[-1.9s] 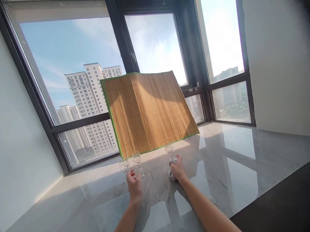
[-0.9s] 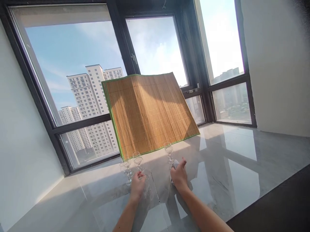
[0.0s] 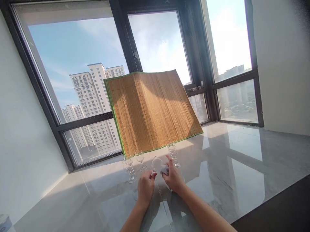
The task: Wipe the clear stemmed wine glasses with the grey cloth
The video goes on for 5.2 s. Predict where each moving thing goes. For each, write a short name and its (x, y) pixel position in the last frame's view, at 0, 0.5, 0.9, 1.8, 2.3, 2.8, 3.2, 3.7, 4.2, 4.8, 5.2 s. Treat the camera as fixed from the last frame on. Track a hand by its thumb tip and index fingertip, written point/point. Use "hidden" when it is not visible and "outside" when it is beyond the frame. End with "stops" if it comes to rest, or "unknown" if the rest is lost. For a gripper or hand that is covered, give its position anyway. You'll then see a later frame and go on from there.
grey cloth: (165, 171) (170, 167) (169, 177) (165, 172) (168, 179) (172, 165) (177, 164) (179, 166) (183, 171) (187, 174) (182, 174)
clear stemmed wine glass: (157, 166) (158, 171) (160, 173) (158, 167) (160, 168) (166, 156) (171, 156) (175, 156) (179, 157) stops
clear stemmed wine glass: (128, 169) (128, 169) (128, 169) (128, 169) (128, 169) (128, 169) (128, 169) (128, 169) (128, 169) (128, 168) (148, 167)
left hand: (155, 172)/(156, 177) (150, 176)/(154, 176) (148, 176)/(154, 177) (160, 172)/(161, 178) (159, 176)/(162, 177) (155, 173)/(155, 166) (157, 174)/(158, 169) (158, 175)/(159, 171) (136, 170)/(130, 164) (133, 171)/(123, 172) (147, 174)/(146, 169)
right hand: (165, 173)/(166, 155) (174, 171)/(170, 153) (167, 176)/(163, 160) (164, 176)/(162, 162) (163, 178)/(160, 164) (170, 165)/(175, 151) (177, 166)/(182, 155) (179, 168)/(183, 157) (183, 166)/(186, 159) (188, 169)/(192, 161) (183, 176)/(182, 163)

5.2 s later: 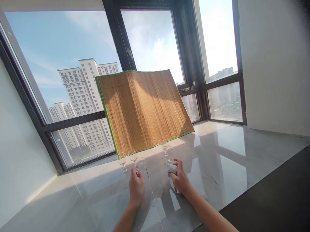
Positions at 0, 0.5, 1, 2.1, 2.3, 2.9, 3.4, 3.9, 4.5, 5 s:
grey cloth: (172, 171) (161, 180) (172, 172) (170, 176) (171, 175) stops
clear stemmed wine glass: (140, 166) (153, 178) (163, 174) (165, 177) (164, 176) (151, 168) (152, 171) (155, 151) stops
clear stemmed wine glass: (133, 157) (133, 157) (133, 157) (133, 157) (133, 157) (133, 157) (133, 157) (133, 157) (133, 158) (139, 161)
left hand: (140, 173)/(138, 168) (152, 179)/(154, 171) (152, 179)/(158, 170) (152, 178)/(159, 173) (152, 177)/(159, 171) (155, 172)/(156, 173) (158, 176)/(158, 178) (155, 160)/(156, 159) (138, 162)/(133, 162) (145, 161)/(145, 166)
right hand: (174, 174)/(173, 161) (170, 183)/(159, 173) (177, 175)/(171, 163) (173, 176)/(172, 165) (175, 174)/(173, 163) (174, 171)/(175, 160) (172, 172)/(174, 158) (174, 174)/(173, 160) stops

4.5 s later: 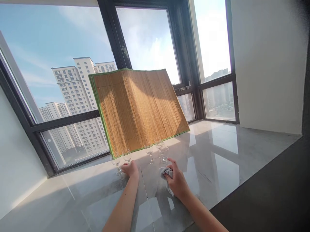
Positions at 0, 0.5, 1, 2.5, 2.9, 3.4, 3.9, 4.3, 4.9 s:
grey cloth: (167, 173) (167, 173) (164, 173) (165, 174) (164, 179) (166, 173) stops
clear stemmed wine glass: (127, 158) (133, 161) (155, 169) (144, 166) (143, 166) (147, 165) (151, 161) (150, 158) (150, 158)
left hand: (132, 162)/(128, 162) (139, 161)/(139, 166) (153, 171)/(153, 169) (154, 170)/(155, 172) (152, 169)/(152, 170) (154, 172)/(153, 169) (156, 178)/(158, 171) (147, 171)/(151, 170) (122, 169)/(115, 165)
right hand: (168, 173)/(167, 160) (167, 174)/(166, 161) (165, 174)/(164, 160) (165, 171)/(166, 162) (164, 176)/(162, 166) stops

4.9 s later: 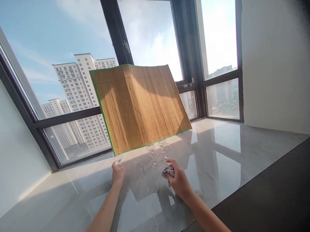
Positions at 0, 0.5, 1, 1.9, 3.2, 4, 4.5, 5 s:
grey cloth: (168, 173) (168, 172) (167, 172) (168, 171) (172, 171) (175, 163) (166, 167) (173, 168)
clear stemmed wine glass: (118, 160) (133, 160) (149, 165) (158, 161) (162, 171) (154, 166) stops
left hand: (123, 165)/(116, 162) (141, 163)/(142, 166) (154, 169)/(156, 170) (153, 168)/(154, 169) (156, 173)/(159, 176) (159, 172)/(158, 167) (155, 174)/(155, 176) (156, 176)/(159, 176)
right hand: (168, 172)/(166, 163) (168, 172)/(166, 163) (167, 172)/(165, 163) (167, 170)/(167, 161) (170, 168)/(172, 154) (175, 162)/(178, 154) (166, 167)/(169, 152) (173, 170)/(171, 150)

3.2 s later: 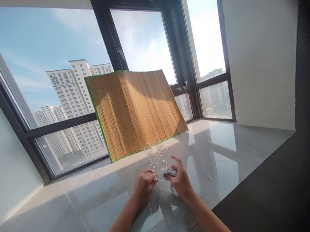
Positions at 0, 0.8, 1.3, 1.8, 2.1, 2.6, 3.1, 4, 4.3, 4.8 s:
grey cloth: (170, 174) (173, 166) (163, 170) (170, 171) (191, 176) stops
clear stemmed wine glass: (160, 175) (152, 170) (152, 169) (154, 170) (155, 170) (155, 170) (155, 169) (118, 169) (112, 170) (110, 171)
left hand: (155, 178)/(158, 180) (157, 176)/(157, 171) (154, 179)/(154, 181) (155, 180)/(158, 181) (144, 177)/(147, 179) (153, 188)/(154, 195) (156, 188)/(161, 191) (128, 178)/(128, 179) (126, 179)/(122, 178) (157, 177)/(156, 166)
right hand: (168, 172)/(170, 157) (173, 165)/(175, 157) (164, 171)/(166, 156) (170, 173)/(168, 154) (190, 167)/(191, 159) stops

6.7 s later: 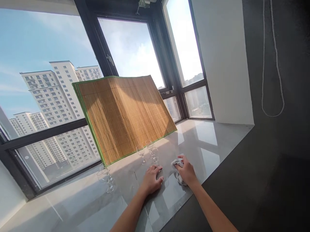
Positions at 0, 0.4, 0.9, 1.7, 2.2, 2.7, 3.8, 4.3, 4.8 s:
clear stemmed wine glass: (155, 159) (134, 181) (102, 185) stops
clear stemmed wine glass: (141, 155) (141, 155) (141, 155) (141, 155) (141, 155) (141, 155) (134, 172) (121, 176) (119, 174)
clear stemmed wine glass: (152, 152) (152, 152) (152, 152) (152, 153) (137, 175) (119, 165) stops
left hand: (163, 179)/(164, 169) (139, 212)/(142, 197) (114, 206)/(110, 198) (160, 170)/(160, 164) (144, 200)/(146, 190) (130, 175)/(124, 173) (143, 193)/(143, 182) (134, 185)/(125, 179) (159, 164)/(154, 155)

